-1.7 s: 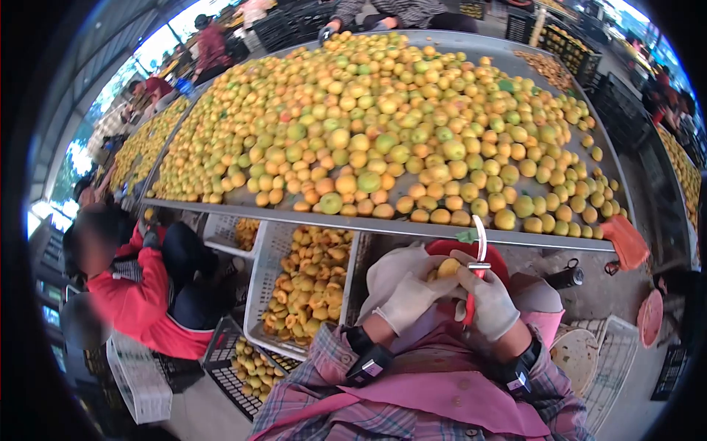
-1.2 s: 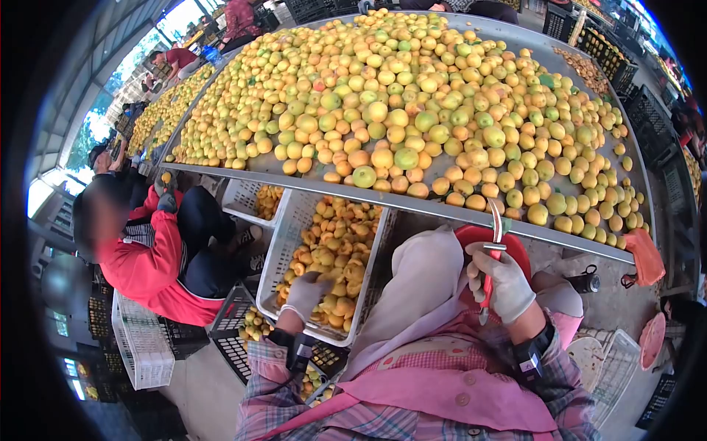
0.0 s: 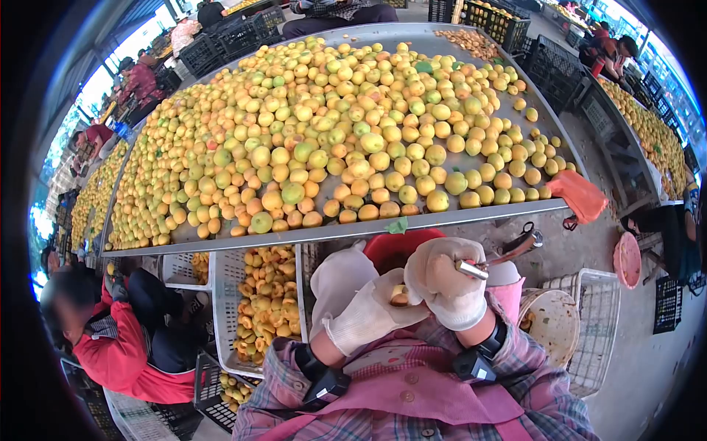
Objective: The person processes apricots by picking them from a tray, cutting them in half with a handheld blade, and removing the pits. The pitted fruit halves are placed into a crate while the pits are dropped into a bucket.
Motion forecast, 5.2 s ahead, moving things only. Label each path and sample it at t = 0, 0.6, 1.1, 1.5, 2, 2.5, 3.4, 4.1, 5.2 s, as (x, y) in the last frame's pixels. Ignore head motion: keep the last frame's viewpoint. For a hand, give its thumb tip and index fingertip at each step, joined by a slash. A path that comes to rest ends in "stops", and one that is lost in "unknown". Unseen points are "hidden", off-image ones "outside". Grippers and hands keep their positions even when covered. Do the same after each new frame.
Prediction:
red-handled curved pitting knife: (472, 270) (472, 250) (477, 258) (471, 242) (479, 248) (481, 249) (412, 250) (446, 243) (447, 254)
yellow apricot: (400, 295) (402, 300) (403, 293) (404, 305) (408, 316) (408, 321) (378, 269) hidden hidden
left hand: (429, 314)/(416, 285) (422, 320)/(417, 290) (419, 301)/(406, 269) (407, 316)/(393, 262) (428, 321)/(415, 289) (429, 336)/(423, 311) (366, 248)/(379, 254) (264, 307)/(261, 305) (260, 203)/(243, 193)
right hand: (422, 274)/(414, 264) (443, 240)/(444, 275) (444, 245)/(443, 278) (452, 226)/(446, 269) (463, 231)/(457, 274) (468, 231)/(463, 276) (395, 269)/(384, 257) (436, 248)/(424, 248) (439, 256)/(425, 259)

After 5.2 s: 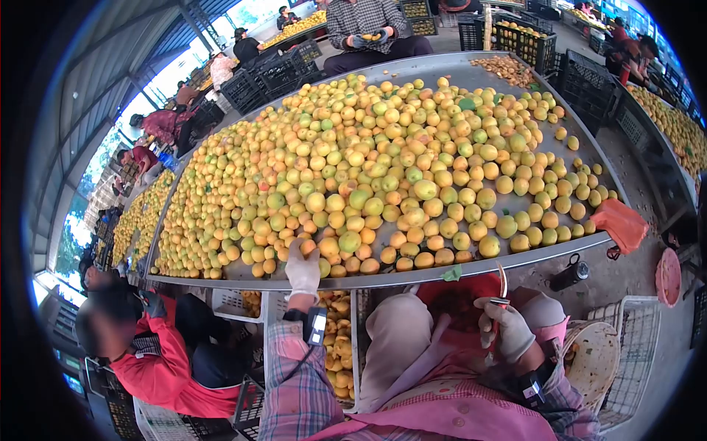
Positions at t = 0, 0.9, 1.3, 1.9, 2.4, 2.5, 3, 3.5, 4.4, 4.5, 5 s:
red-handled curved pitting knife: (498, 301) (465, 295) (471, 294) (472, 300) (475, 303) (475, 304) (481, 300) (486, 306) (491, 311) (492, 312) (485, 311)
yellow-orange apricot: (308, 248) (440, 273) (456, 275) (454, 278) (456, 283) (457, 284) (467, 289) (470, 293) stops
left hand: (317, 250)/(300, 239) (422, 278)/(446, 263) (443, 283)/(458, 268) (455, 295)/(458, 267) (455, 297)/(460, 272) (454, 296)/(460, 272) (458, 297)/(467, 278) (473, 307)/(470, 282) (478, 310)/(472, 279) stops
right hand: (491, 304)/(477, 305) (461, 311)/(473, 264) (469, 307)/(483, 264) (465, 311)/(483, 266) (468, 315)/(486, 268) (469, 314)/(486, 269) (473, 312)/(493, 267) (476, 318)/(488, 270) (476, 321)/(485, 275) (476, 322)/(488, 273) (470, 316)/(484, 273)

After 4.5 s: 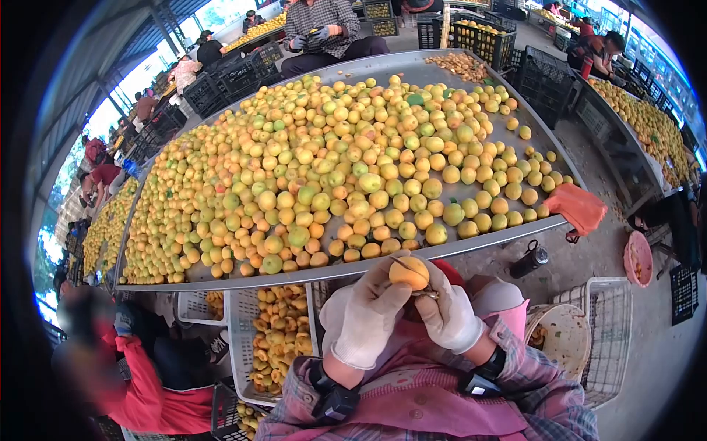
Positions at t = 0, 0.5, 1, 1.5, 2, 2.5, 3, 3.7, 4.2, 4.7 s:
red-handled curved pitting knife: (428, 291) (423, 291) (423, 302) (427, 310) (445, 311) (438, 310) (411, 317) (484, 269) (463, 299) (468, 275)
yellow-orange apricot: (409, 275) (404, 275) (404, 283) (408, 301) (430, 300) (421, 296) (394, 307) (408, 305) (411, 308) (414, 315)
left hand: (414, 285)/(408, 262) (413, 289)/(403, 261) (422, 295)/(398, 270) (430, 313)/(415, 297) (431, 353)/(425, 343) (317, 325)/(307, 315) (394, 314)/(399, 303) (423, 312)/(420, 293) (429, 314)/(423, 301) (435, 320)/(424, 307)
right hand: (413, 302)/(420, 253) (408, 298)/(418, 253) (408, 307)/(413, 256) (406, 324)/(398, 286) (418, 319)/(411, 287) (422, 320)/(407, 280) (398, 323)/(390, 287) (465, 250)/(461, 229) (429, 288)/(426, 270) (436, 271)/(427, 262)

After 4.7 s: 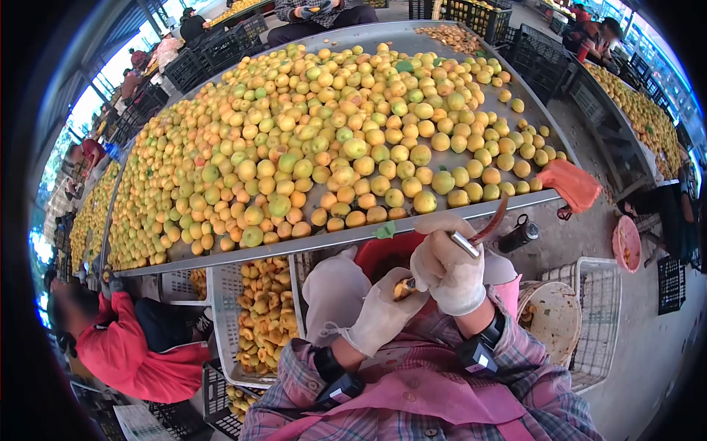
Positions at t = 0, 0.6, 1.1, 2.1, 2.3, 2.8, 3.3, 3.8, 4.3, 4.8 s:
red-handled curved pitting knife: (465, 245) (470, 231) (465, 239) (455, 248) (461, 246) (451, 249) (460, 252) (513, 214) (521, 233) (523, 226)
yellow-orange apricot: (403, 289) (410, 305) (408, 309) (394, 250) (325, 256) hidden hidden hidden hidden hidden
left hand: (426, 294)/(414, 280) (428, 321)/(423, 303) (415, 314)/(410, 279) (409, 253)/(402, 241) (338, 253)/(336, 246) (266, 259)/(256, 251) (294, 219)/(290, 207) (343, 189)/(335, 168) (348, 185)/(341, 173) (344, 199)/(337, 186)
right hand: (430, 239)/(419, 229) (456, 223)/(444, 219) (436, 241)/(424, 232) (436, 241)/(425, 239) (443, 238)/(432, 237) (435, 244)/(425, 243) (445, 247)/(436, 247) (507, 210)/(498, 208) (526, 218)/(519, 212) (523, 216)/(515, 210)

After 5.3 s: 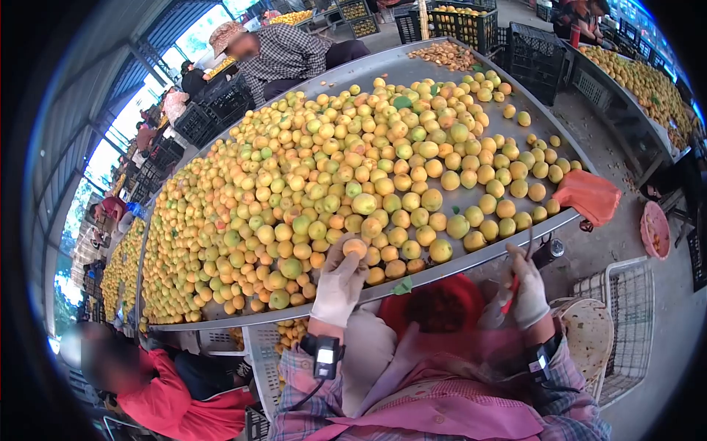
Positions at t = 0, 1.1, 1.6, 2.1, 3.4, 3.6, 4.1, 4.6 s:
red-handled curved pitting knife: (521, 268) (436, 311) (444, 313) (449, 313) (451, 318) (451, 319) (453, 317) (448, 322)
yellow-orange apricot: (355, 249) (415, 301) (423, 299) (430, 298) (428, 304) (430, 308) (431, 302) (427, 309)
left hand: (352, 253)/(353, 238) (417, 308)/(418, 289) (436, 310)/(423, 284) (436, 316)/(426, 284) (431, 317)/(425, 291) (435, 317)/(422, 291) (437, 317)/(421, 292) (445, 314)/(428, 301)
right hand: (520, 257)/(509, 248) (427, 324)/(431, 281) (430, 322)/(436, 277) (433, 321)/(443, 278) (436, 327)/(438, 285) (436, 328)/(434, 289) (436, 327)/(440, 284) (431, 334)/(424, 289)

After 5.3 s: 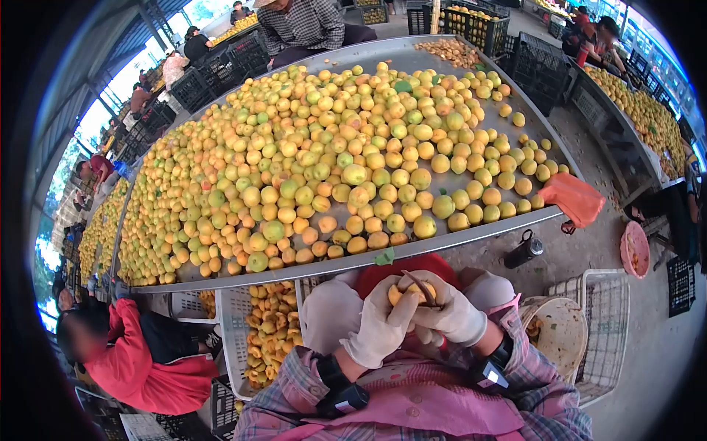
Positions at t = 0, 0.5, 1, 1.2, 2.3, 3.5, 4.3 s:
red-handled curved pitting knife: (431, 302) (435, 297) (400, 308) (398, 315) (493, 257) (465, 254) (456, 246)
yellow-orange apricot: (413, 293) (420, 283) (382, 297) (380, 300) (392, 288) (414, 315) (396, 281)
left hand: (416, 297)/(412, 288) (337, 301)/(335, 287) (336, 314)/(330, 295) (391, 308)/(392, 308) (403, 295)/(400, 282) (420, 333)/(423, 319) (400, 287)/(405, 273)
right hand: (414, 318)/(399, 281) (421, 309)/(405, 268) (387, 324)/(372, 278) (382, 328)/(374, 281) (479, 243)/(459, 268) (448, 245)/(445, 279) (438, 238)/(426, 253)

